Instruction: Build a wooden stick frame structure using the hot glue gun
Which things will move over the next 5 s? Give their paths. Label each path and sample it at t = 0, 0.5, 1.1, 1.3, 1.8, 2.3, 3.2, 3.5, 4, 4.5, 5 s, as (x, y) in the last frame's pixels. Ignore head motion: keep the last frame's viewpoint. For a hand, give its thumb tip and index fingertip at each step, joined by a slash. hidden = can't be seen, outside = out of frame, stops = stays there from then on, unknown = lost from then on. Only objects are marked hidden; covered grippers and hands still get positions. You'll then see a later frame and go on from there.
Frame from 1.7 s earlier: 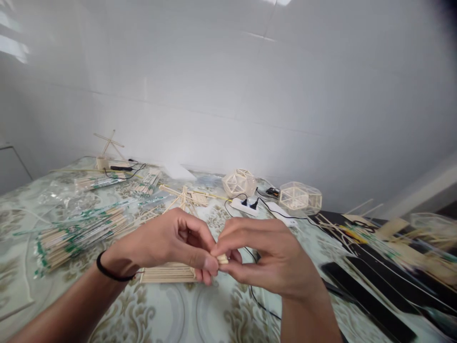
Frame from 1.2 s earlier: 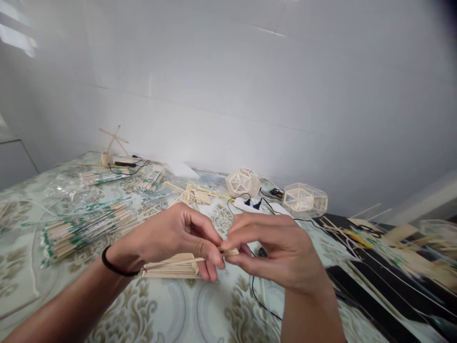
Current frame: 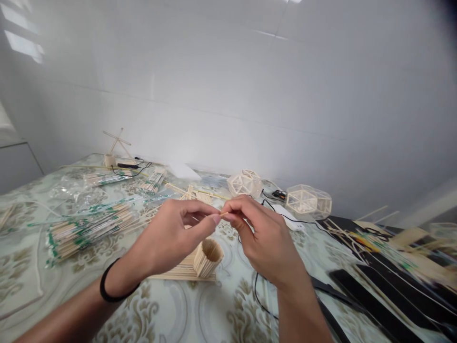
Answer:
pair of joined long wooden sticks: (220, 215) (179, 255) (175, 253) (178, 251) (217, 224) (217, 217) (213, 213) (216, 217) (185, 249) (188, 258) (198, 265)
left hand: (221, 217)/(224, 225) (196, 195)/(201, 201) (229, 244)/(220, 257) (225, 240)/(221, 257) (224, 226)/(218, 249) (214, 219)/(220, 227) (218, 214)/(212, 233) (221, 221)/(220, 236) (222, 220)/(216, 233) (220, 220)/(214, 237) (231, 232)/(218, 246)
right hand: (226, 210)/(224, 221) (218, 220)/(218, 232) (223, 233)/(218, 231) (225, 236)/(225, 228) (229, 227)/(227, 217) (222, 219)/(223, 211) (248, 199)/(251, 201) (219, 211)/(217, 214) (222, 210)/(216, 200) (221, 217)/(212, 212) (227, 225)/(217, 225)

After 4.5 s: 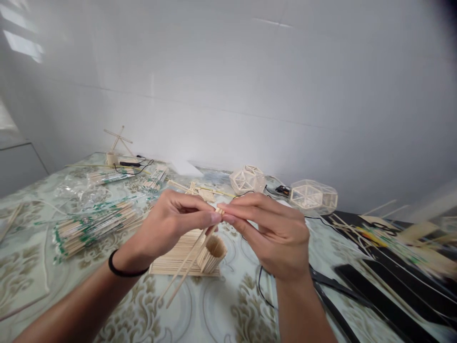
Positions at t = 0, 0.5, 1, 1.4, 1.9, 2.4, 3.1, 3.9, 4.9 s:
pair of joined long wooden sticks: (191, 254) (201, 261) (197, 252) (211, 207) (194, 263) (185, 280) (197, 231) (190, 193) (165, 188)
left hand: (223, 216)/(217, 233) (234, 228)/(221, 242) (229, 214)/(223, 227) (197, 181)/(194, 185) (170, 249)/(164, 262) (145, 264)/(138, 283) (162, 242)/(161, 246) (142, 216)/(141, 214) (138, 183)/(137, 184)
right hand: (224, 212)/(215, 208) (230, 220)/(220, 220) (228, 210)/(219, 202) (210, 209)/(207, 225) (221, 274)/(229, 295) (224, 285)/(212, 286) (225, 223)/(222, 228) (206, 195)/(205, 196) (194, 172)/(189, 167)

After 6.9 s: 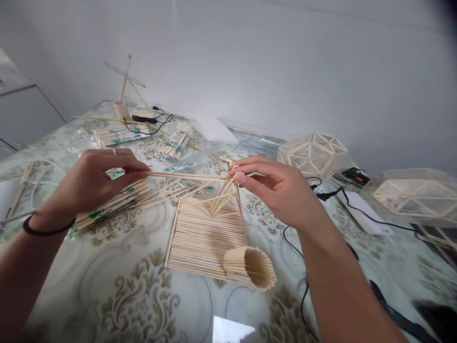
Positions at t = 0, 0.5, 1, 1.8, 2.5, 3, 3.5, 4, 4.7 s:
pair of joined long wooden sticks: (189, 176) (209, 175) (240, 178) (236, 175) (239, 176) (238, 175) (243, 176) (255, 178) (265, 178)
left hand: (148, 174)/(149, 175) (182, 173)/(184, 174) (209, 172)/(211, 172) (194, 168)/(201, 167) (198, 170)/(204, 168) (196, 163)/(202, 162) (233, 177)/(232, 158) (259, 172)/(257, 170) (270, 183)/(258, 188)
right hand: (234, 176)/(230, 179) (241, 178)/(238, 165) (274, 187)/(269, 180) (274, 182)/(272, 178) (280, 184)/(278, 181) (280, 182)/(276, 179) (280, 181)/(274, 177) (278, 180)/(270, 177) (431, 230)/(397, 227)

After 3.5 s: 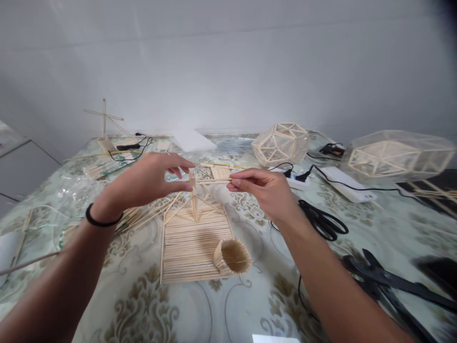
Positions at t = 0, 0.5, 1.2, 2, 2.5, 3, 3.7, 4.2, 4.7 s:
pair of joined long wooden sticks: (204, 182) (213, 182) (222, 179) (226, 179) (229, 179) stops
black hot glue gun: (355, 276) (355, 276) (355, 276) (328, 265) (366, 255) (263, 192) (254, 191) (257, 192) (260, 191)
left hand: (193, 185)/(193, 169) (214, 176)/(215, 175) (226, 183)/(219, 189) unknown
right hand: (230, 180)/(231, 177) (227, 180)/(227, 178) (354, 192)/(337, 196) (342, 272)/(339, 262) (345, 253)/(349, 248) (247, 195)/(248, 203) (242, 194)/(240, 199) (243, 194)/(245, 202) (246, 194)/(243, 197)

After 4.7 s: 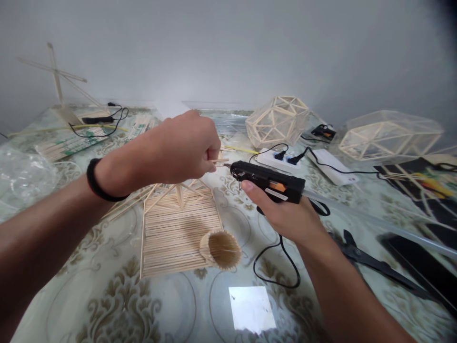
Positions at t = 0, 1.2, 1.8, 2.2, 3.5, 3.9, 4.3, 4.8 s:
black hot glue gun: (268, 182) (260, 184) (262, 192) stops
short wooden stick piece: hidden hidden hidden hidden (238, 151) (238, 155) (232, 158) (231, 158)
right hand: (238, 180)/(234, 184) (253, 190)/(258, 186) (196, 180)/(196, 185) (201, 175)/(203, 178) (240, 151)/(242, 151) (237, 153)/(244, 155) (232, 157)/(238, 159) (229, 157)/(236, 161)

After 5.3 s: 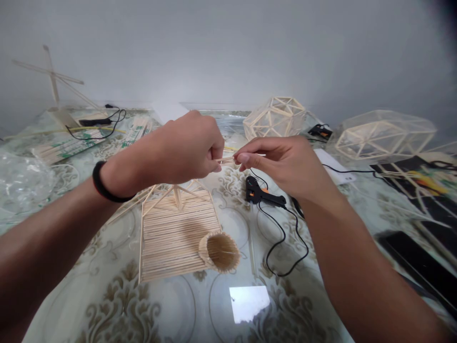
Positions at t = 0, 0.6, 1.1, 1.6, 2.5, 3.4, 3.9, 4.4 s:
left hand: (215, 167)/(208, 170) (215, 165)/(208, 170) (214, 163)/(212, 167) (214, 160)/(214, 162) (220, 160)/(211, 167) stops
right hand: (232, 156)/(236, 163) (229, 159)/(233, 163) (229, 158)/(233, 162) (229, 159)/(233, 163) (231, 156)/(234, 161) (232, 167)/(235, 161) (228, 164)/(235, 163) (230, 161)/(235, 163)

